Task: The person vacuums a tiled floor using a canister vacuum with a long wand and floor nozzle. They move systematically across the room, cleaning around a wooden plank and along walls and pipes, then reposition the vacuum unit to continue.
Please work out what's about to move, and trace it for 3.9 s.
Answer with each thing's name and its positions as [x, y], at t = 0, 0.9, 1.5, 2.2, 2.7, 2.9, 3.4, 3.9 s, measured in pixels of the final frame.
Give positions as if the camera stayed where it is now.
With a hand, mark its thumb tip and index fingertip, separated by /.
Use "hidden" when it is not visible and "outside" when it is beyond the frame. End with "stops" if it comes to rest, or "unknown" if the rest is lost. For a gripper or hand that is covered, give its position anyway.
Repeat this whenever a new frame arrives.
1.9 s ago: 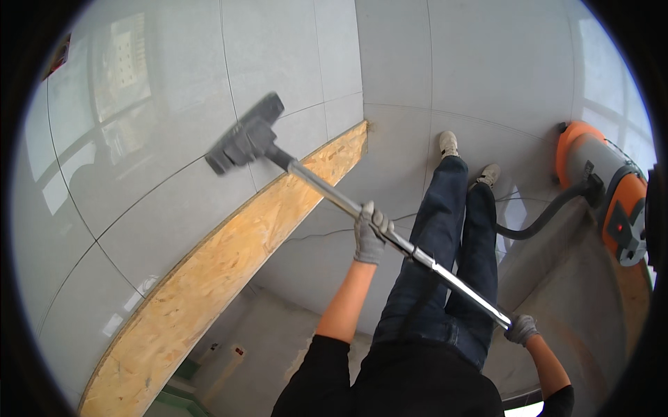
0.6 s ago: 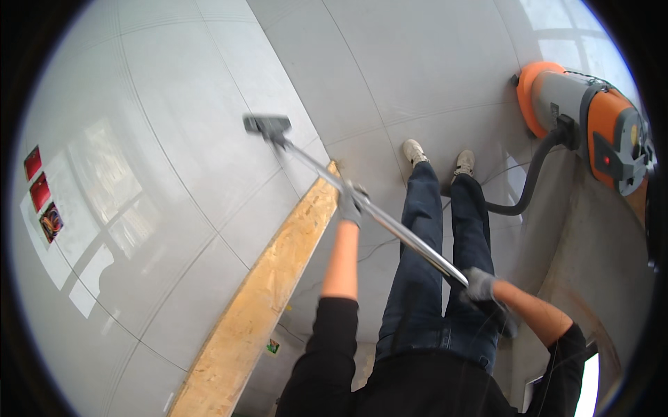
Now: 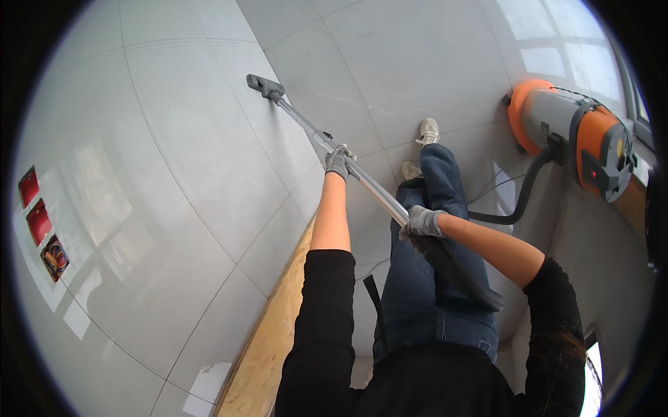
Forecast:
metal vacuum wand with floor nozzle and hose: [342, 163] [289, 217] hidden hidden hidden hidden hidden hidden
left hand: [344, 141]/[343, 146] [316, 184]/[320, 190] outside unknown
right hand: [404, 236]/[408, 235] [489, 409]/[506, 416] unknown

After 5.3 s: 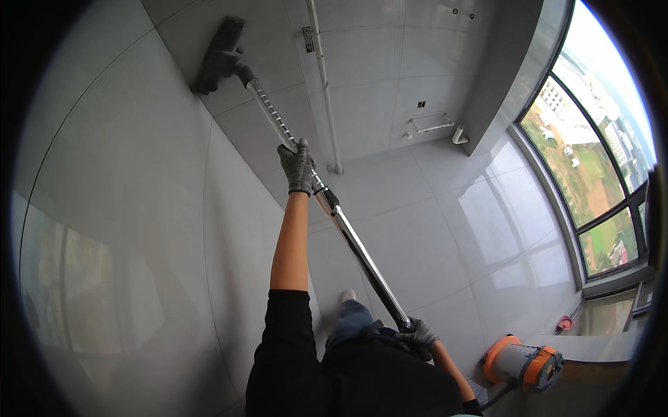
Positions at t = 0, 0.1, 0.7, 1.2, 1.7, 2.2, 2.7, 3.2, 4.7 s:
metal vacuum wand with floor nozzle and hose: [326, 198] [331, 204] [361, 228] [398, 232] [379, 233] [394, 235] [376, 240] [356, 239] [398, 93]
left hand: [303, 138]/[292, 145] [312, 149]/[300, 156] [332, 200]/[335, 208] [378, 206]/[375, 213] [354, 223]/[354, 227] [381, 226]/[381, 232] [366, 230]/[360, 233] [359, 236]/[353, 242] [461, 76]/[451, 77]
right hand: [395, 335]/[399, 327] [399, 336]/[404, 330] [453, 302]/[462, 297] [490, 300]/[495, 298] [460, 265]/[462, 262] [471, 266]/[476, 261] [452, 277]/[454, 276] [418, 273]/[423, 275] [512, 184]/[512, 179]

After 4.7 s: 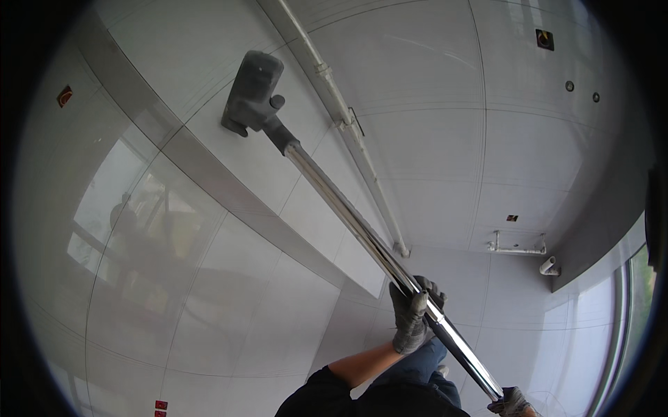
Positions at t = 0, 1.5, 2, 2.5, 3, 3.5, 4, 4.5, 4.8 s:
metal vacuum wand with floor nozzle and hose: [381, 255] [351, 90] outside outside outside [383, 178] [319, 130] [398, 218] [378, 139]
left hand: [425, 292]/[422, 280] [323, 71]/[337, 84] outside [334, 5]/[333, 14] outside [369, 149]/[358, 152] [283, 74]/[284, 83] [389, 184]/[378, 189] [355, 96]/[339, 100]
right hand: [492, 404]/[502, 398] [515, 240]/[498, 226] outside [507, 180]/[474, 142] [419, 84]/[397, 88] [502, 304]/[502, 290] [474, 260]/[481, 246] [503, 314]/[509, 302] [481, 274]/[480, 261]

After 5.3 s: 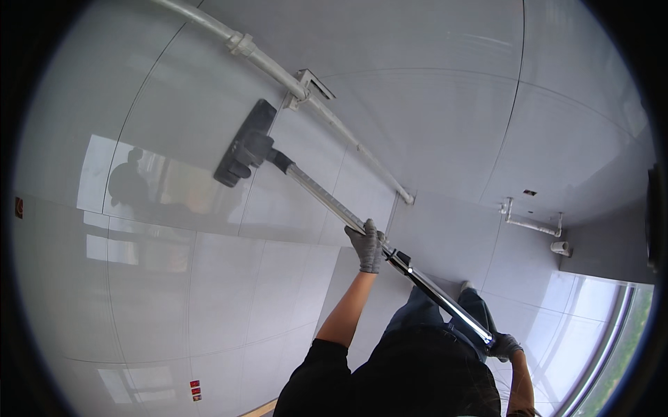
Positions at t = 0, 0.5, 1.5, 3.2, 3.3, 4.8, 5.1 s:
metal vacuum wand with floor nozzle and hose: [388, 252] [380, 242] [358, 273] [368, 258] [371, 258] [396, 277] [403, 273]
left hand: [372, 222]/[358, 224] [357, 191]/[347, 195] [358, 206]/[357, 212] [380, 232]/[378, 236] [382, 231]/[380, 235] [398, 263]/[396, 268] [406, 260]/[403, 264]
right hand: [485, 356]/[491, 345] [465, 381]/[468, 372] [370, 404]/[384, 399] [351, 351]/[358, 347] [355, 349]/[361, 345] [408, 339]/[410, 339] [408, 318]/[409, 316]

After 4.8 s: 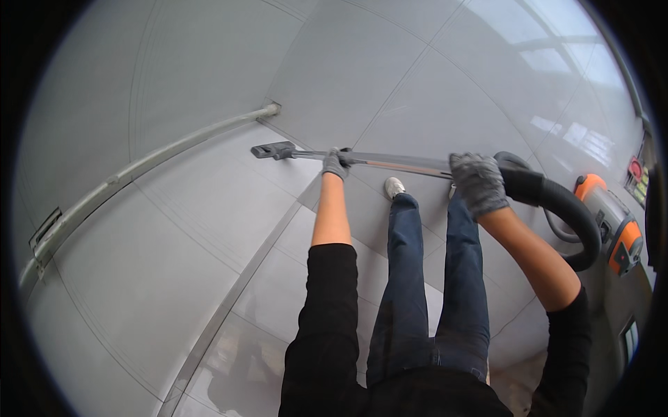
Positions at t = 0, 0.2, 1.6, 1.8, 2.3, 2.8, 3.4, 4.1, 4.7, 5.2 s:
metal vacuum wand with floor nozzle and hose: [350, 158] [353, 144] hidden hidden hidden hidden hidden hidden hidden hidden
left hand: [339, 148]/[344, 153] [340, 135]/[344, 140] unknown
right hand: [470, 173]/[470, 169] [430, 158]/[428, 155] [521, 326]/[528, 284] [519, 324]/[529, 265] [405, 410]/[393, 278] unknown

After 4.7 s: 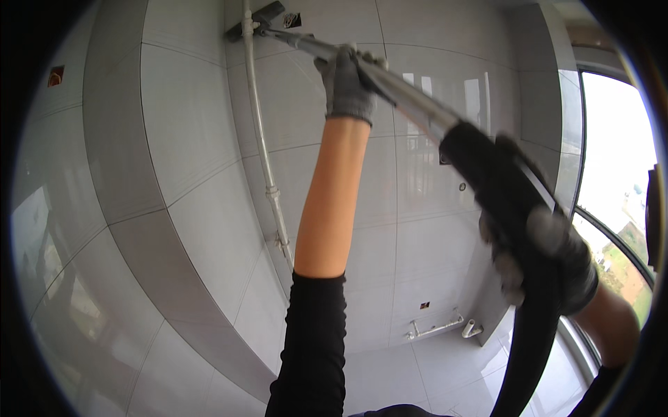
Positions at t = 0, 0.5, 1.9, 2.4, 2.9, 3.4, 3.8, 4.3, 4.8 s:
metal vacuum wand with floor nozzle and hose: [360, 68] [353, 77] [367, 34] [396, 19] [423, 30] [429, 142] [417, 203] [383, 229] [357, 209]
left hand: [350, 47]/[336, 47] [371, 61]/[358, 62] [353, 17]/[353, 21] [396, 6]/[395, 6] [417, 9]/[416, 12] [425, 116]/[414, 109] [425, 184]/[410, 172] [399, 224]/[372, 204] [370, 198]/[341, 185]
right hand: [547, 194]/[492, 157] [534, 255]/[513, 200] [470, 141]/[448, 116] [458, 108]/[441, 106] [494, 109]/[468, 117] [473, 349]/[483, 302] [442, 382]/[459, 349] [416, 392]/[434, 361] [414, 382]/[429, 350]

